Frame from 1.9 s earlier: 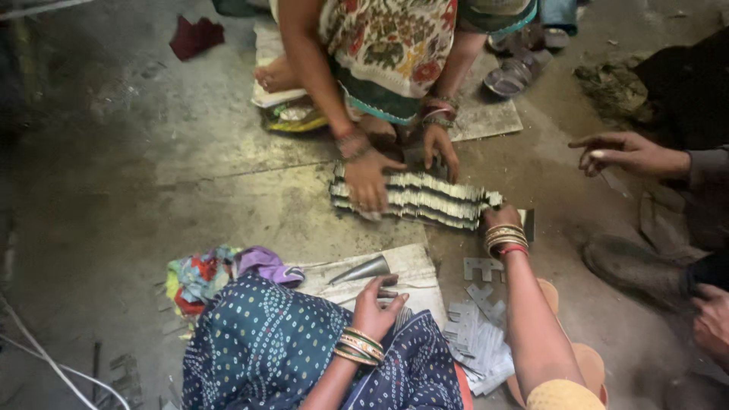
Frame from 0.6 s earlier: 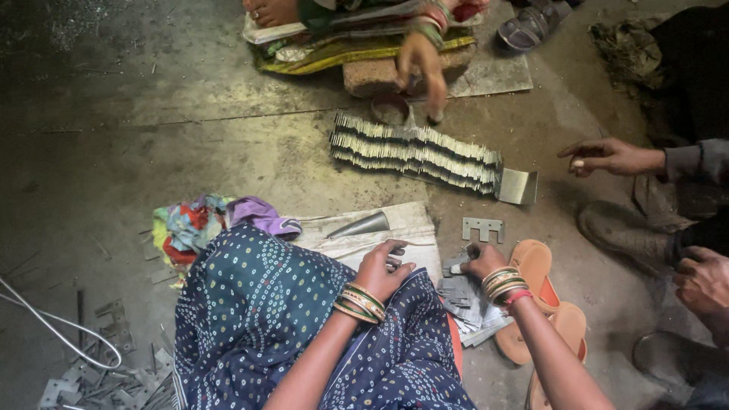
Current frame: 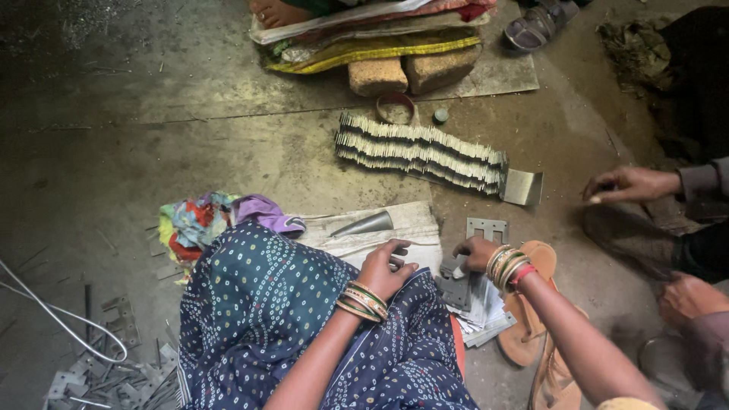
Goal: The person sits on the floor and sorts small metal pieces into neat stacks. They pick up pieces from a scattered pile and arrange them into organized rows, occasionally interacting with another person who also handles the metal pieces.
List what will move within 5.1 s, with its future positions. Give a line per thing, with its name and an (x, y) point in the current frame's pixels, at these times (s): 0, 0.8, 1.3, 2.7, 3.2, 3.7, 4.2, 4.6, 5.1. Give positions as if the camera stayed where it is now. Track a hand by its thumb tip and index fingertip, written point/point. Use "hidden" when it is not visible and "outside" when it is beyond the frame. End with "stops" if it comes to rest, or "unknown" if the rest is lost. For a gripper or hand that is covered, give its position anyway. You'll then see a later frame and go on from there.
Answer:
small bunch of E-shaped metal plates: (456, 285) (512, 179) (504, 179) hidden hidden hidden hidden hidden hidden
bunch of E-shaped metal plates: hidden hidden (470, 291) (465, 292) (464, 252) (467, 251) (478, 245) (521, 187) (514, 172)
right hand: (459, 270)/(453, 253) (514, 179)/(535, 173) (511, 200)/(519, 179) (468, 322)/(453, 282) (470, 248)/(468, 225) (470, 259)/(469, 223) (475, 248)/(485, 222) (513, 179)/(521, 172) (517, 159)/(522, 158)

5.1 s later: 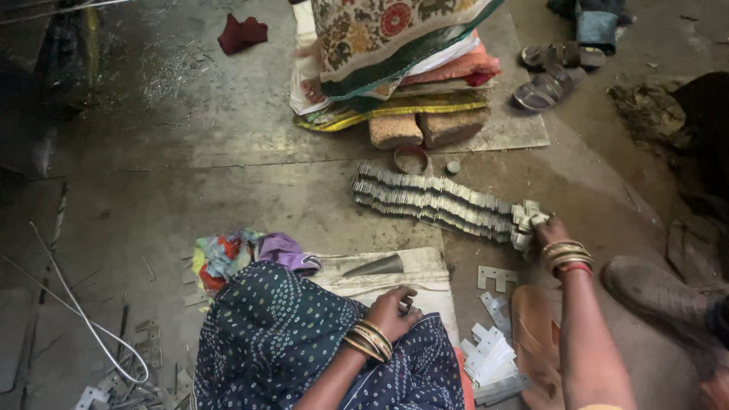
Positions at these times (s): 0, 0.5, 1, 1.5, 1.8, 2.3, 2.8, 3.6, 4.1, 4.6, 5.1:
handful of grey metal plates: (487, 355) (487, 355) (487, 355) (487, 355) (487, 355) (479, 360) (480, 373) (480, 374) (486, 318) (369, 242) (133, 178)
small stack of thin metal pieces: (407, 305) (408, 309) (412, 315) (415, 319) (411, 315) (416, 322) (415, 321) (416, 320) (413, 313) (353, 235) hidden
left hand: (420, 316)/(413, 294) (420, 317)/(415, 295) (425, 322)/(418, 300) (426, 330)/(422, 305) (424, 323)/(418, 300) (427, 333)/(424, 308) (427, 329)/(423, 304) (428, 329)/(423, 306) (429, 324)/(424, 302) (367, 233)/(362, 214) (124, 129)/(132, 116)
right hand: (532, 211)/(538, 211) (533, 213)/(548, 201) (521, 217)/(540, 220) (526, 210)/(540, 214) (539, 240)/(564, 221) (498, 382)/(478, 345) (510, 386)/(473, 346) (504, 382)/(472, 350) (494, 317)/(474, 297) (385, 247)/(382, 205) (234, 244)/(151, 178)

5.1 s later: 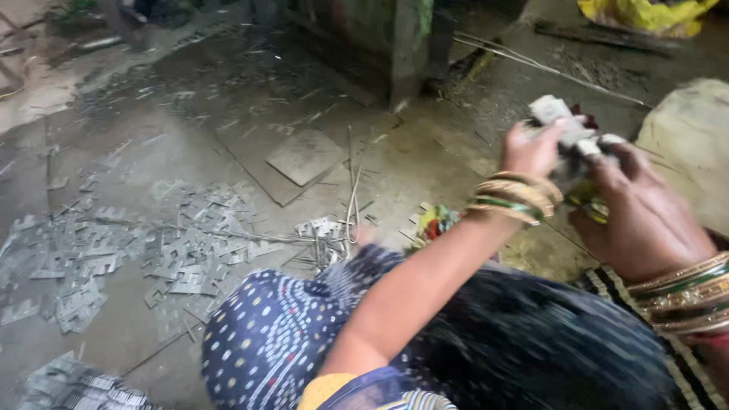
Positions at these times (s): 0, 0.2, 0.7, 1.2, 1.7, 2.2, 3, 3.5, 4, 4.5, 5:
handful of grey metal plates: (566, 139) (629, 141) outside outside outside outside outside outside outside outside outside
left hand: (571, 116)/(572, 114) (629, 109)/(620, 115) outside (722, 288)/(714, 287) outside outside outside outside outside outside outside
right hand: (577, 214)/(587, 144) (642, 196)/(650, 138) outside (720, 346)/(728, 331) outside outside outside outside outside outside outside

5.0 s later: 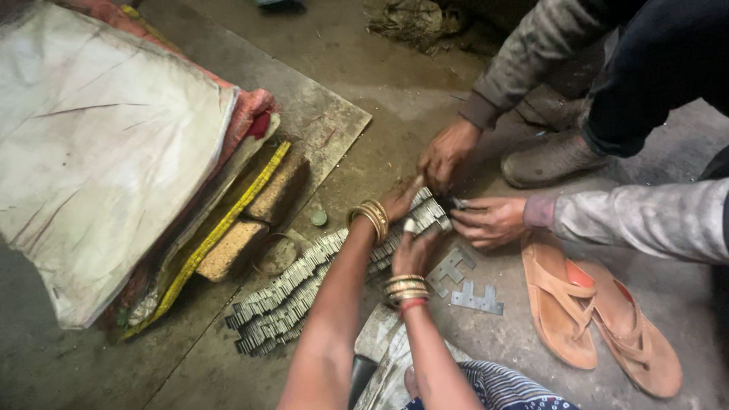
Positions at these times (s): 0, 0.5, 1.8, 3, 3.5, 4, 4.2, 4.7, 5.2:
long row of stacked metal plates: (325, 271) (325, 271) (345, 266) (342, 266) (344, 265) (343, 262) stops
single E-shaped metal plate: (477, 300) (477, 300) (477, 300) (440, 239) (454, 205) (444, 198) hidden hidden hidden
left hand: (426, 179)/(420, 172) (398, 183)/(397, 175) (364, 258)/(332, 211) (370, 265)/(340, 218) (370, 264)/(337, 222) (375, 270)/(344, 225) (366, 287)/(326, 225) (344, 279)/(319, 237) (341, 287)/(315, 241)
right hand: (408, 213)/(449, 217) (394, 233)/(438, 230) (419, 270)/(426, 248) (463, 248)/(455, 240) (470, 204)/(475, 192) (444, 209)/(446, 184) (395, 242)/(396, 213) (350, 276)/(321, 231) (355, 279)/(326, 231)

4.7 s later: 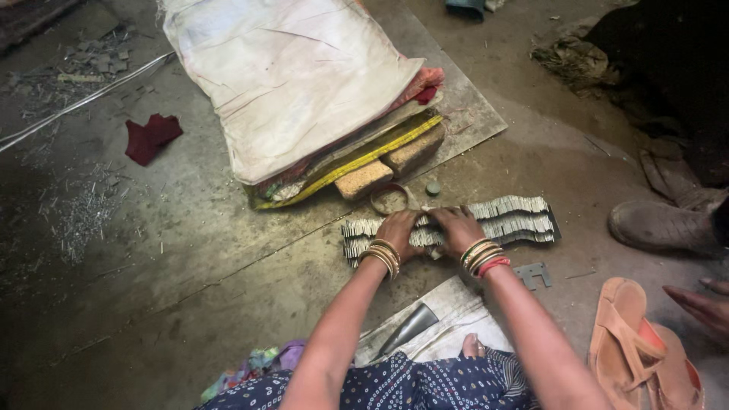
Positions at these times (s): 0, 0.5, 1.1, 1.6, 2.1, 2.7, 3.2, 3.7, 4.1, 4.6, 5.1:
left hand: (426, 251)/(422, 209) (422, 256)/(418, 210) (399, 261)/(388, 214) (378, 234)/(346, 199) (365, 222)/(329, 211) (367, 227)/(330, 214) (511, 192)/(515, 182) (531, 188)/(524, 203) (481, 187)/(482, 192) (447, 182)/(456, 179) (302, 275)/(289, 242)
right hand: (434, 251)/(427, 204) (435, 256)/(429, 207) (406, 273)/(408, 217) (473, 223)/(500, 193) (552, 210)/(558, 200) (530, 206)/(545, 181) (526, 240)/(561, 249) (509, 225)/(538, 241) (498, 235)/(530, 250) (495, 232)/(531, 248) (404, 234)/(448, 232)

